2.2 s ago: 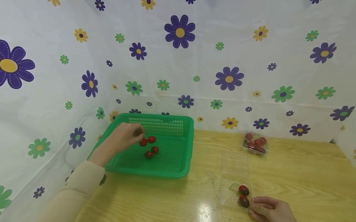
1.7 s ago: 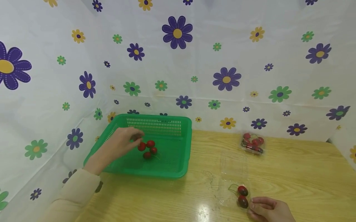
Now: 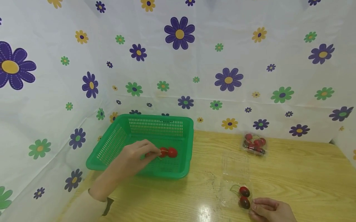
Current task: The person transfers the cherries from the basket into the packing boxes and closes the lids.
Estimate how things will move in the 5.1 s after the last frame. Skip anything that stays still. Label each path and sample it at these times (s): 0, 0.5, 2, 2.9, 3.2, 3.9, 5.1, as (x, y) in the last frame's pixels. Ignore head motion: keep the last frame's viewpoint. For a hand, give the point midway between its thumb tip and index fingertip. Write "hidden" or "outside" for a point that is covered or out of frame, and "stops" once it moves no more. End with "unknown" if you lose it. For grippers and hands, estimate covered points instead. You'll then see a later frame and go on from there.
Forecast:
pair of red cherries: (168, 152) (178, 159) (207, 185) (222, 189) (226, 189) (230, 187) (234, 182)
left hand: (154, 154) (165, 157) (195, 180) (210, 182) (214, 181) (221, 179) (223, 188)

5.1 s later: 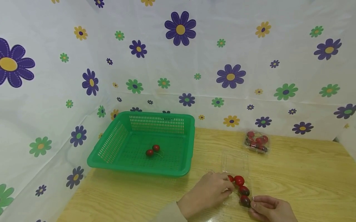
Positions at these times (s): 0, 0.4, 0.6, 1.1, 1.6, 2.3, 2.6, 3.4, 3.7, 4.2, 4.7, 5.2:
left hand: (224, 186) (224, 189) (225, 188) (227, 185) (226, 186) (212, 178) (204, 175) (190, 181) (188, 180) (184, 170) (174, 154) (166, 139)

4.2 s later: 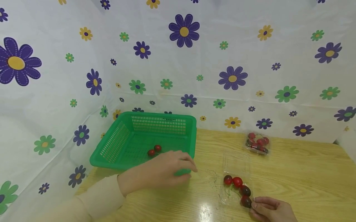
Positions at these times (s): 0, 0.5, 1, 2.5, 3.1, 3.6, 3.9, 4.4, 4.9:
left hand: (186, 170) (176, 154) (168, 139) (161, 141) (159, 151) (155, 153) (153, 150) (155, 146) (149, 150)

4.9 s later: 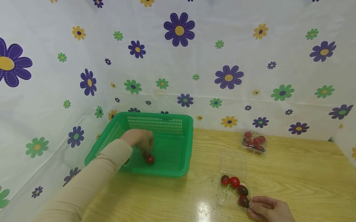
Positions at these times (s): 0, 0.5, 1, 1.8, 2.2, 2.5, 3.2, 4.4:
pair of red cherries: (149, 157) (149, 157) (157, 157) (153, 147) (154, 148) (155, 151) (159, 148) (173, 158)
left hand: (145, 150) (144, 149) (150, 147) (152, 138) (153, 139) (155, 142) (155, 140) (162, 147)

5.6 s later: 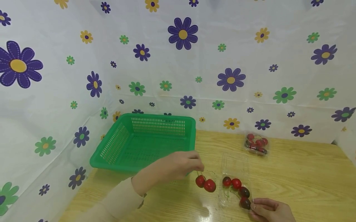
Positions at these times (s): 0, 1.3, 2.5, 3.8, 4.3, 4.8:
pair of red cherries: (205, 183) (231, 193) (232, 196) (235, 195) stops
left hand: (194, 167) (218, 182) (224, 179) (219, 194) stops
right hand: (241, 198) (241, 199) (241, 198) (246, 201) (247, 198) (245, 162)

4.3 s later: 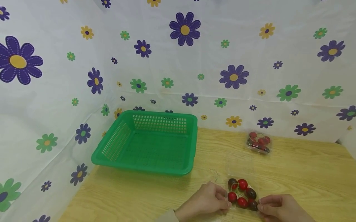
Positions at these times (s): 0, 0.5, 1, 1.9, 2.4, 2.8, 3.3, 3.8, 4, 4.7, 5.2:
clear plastic clamshell box: (242, 187) (241, 187) (241, 186) (241, 181) (243, 179) (245, 178) (245, 180) (245, 183) stops
left hand: (221, 195) (220, 193) (219, 194) (220, 191) (223, 189) (224, 187) (224, 186) (223, 186) (222, 186) (223, 186) (222, 190)
right hand: (248, 197) (246, 160) (240, 158) (245, 149) (252, 145) (254, 148) (252, 156) (251, 170) (250, 175) (245, 185) (247, 189)

